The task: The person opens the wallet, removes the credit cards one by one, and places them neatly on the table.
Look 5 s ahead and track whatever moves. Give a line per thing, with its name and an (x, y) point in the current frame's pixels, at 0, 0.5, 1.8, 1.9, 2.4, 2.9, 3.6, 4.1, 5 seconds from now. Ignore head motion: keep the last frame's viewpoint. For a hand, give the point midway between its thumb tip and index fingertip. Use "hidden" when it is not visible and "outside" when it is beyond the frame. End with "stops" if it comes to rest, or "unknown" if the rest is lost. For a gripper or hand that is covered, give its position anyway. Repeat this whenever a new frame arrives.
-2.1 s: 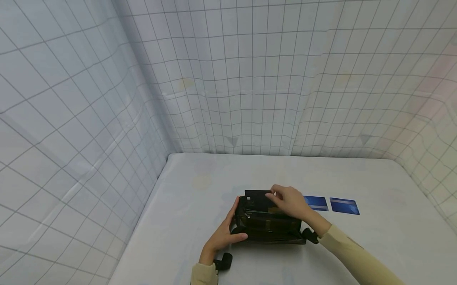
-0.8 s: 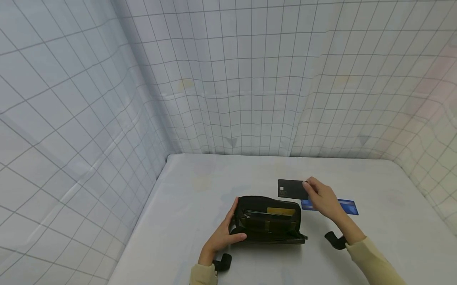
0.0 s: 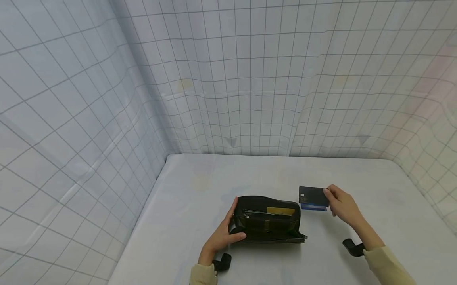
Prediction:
plain black chip card: (313, 196) (318, 207) (318, 219) (318, 219) (319, 220) (319, 220) (318, 220) (313, 223) (313, 223)
right hand: (317, 195) (321, 205) (322, 218) (322, 218) (323, 220) (323, 220) (322, 222) (314, 217) (289, 201)

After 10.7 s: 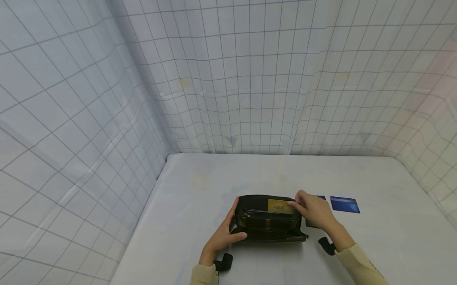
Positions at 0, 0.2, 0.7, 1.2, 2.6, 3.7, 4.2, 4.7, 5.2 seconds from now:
gold card: (281, 207) (281, 207) (282, 207) (282, 205) (286, 196) (299, 192) (313, 197) (331, 202) (338, 209)
right hand: (285, 205) (286, 206) (285, 208) (286, 206) (289, 201) (302, 197) (316, 199) (334, 202) (341, 204)

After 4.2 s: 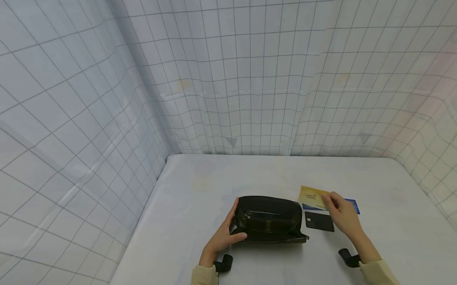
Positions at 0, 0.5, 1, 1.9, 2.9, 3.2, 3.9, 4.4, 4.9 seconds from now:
gold card: (313, 198) (331, 203) (338, 210) (350, 222) (349, 224) stops
right hand: (316, 200) (334, 203) (341, 205) (356, 213) (356, 222) (355, 224) (355, 228) (353, 229) (333, 217)

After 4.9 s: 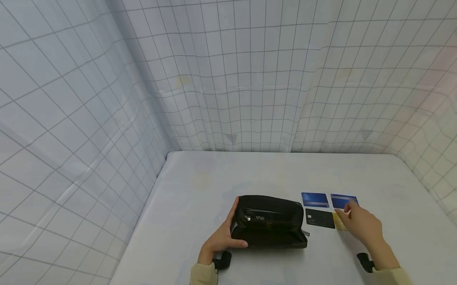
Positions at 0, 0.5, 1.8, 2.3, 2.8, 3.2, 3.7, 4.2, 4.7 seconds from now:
right hand: (333, 214) (286, 208) (266, 216) (263, 216) (262, 216) (262, 215) (261, 214) (262, 210) (263, 208)

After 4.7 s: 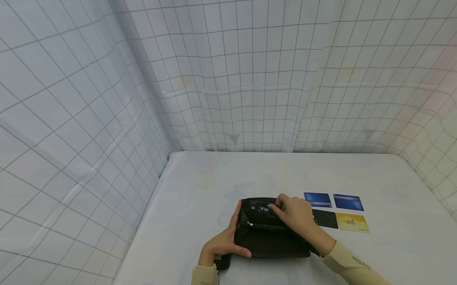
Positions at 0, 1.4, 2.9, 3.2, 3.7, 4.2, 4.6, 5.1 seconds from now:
black VIP card: (266, 211) (269, 208) (309, 202) (321, 207) (330, 220) (330, 232) (330, 236) (330, 238)
right hand: (266, 208) (267, 205) (311, 202) (323, 205) (330, 215) (330, 226) (330, 231) (330, 233)

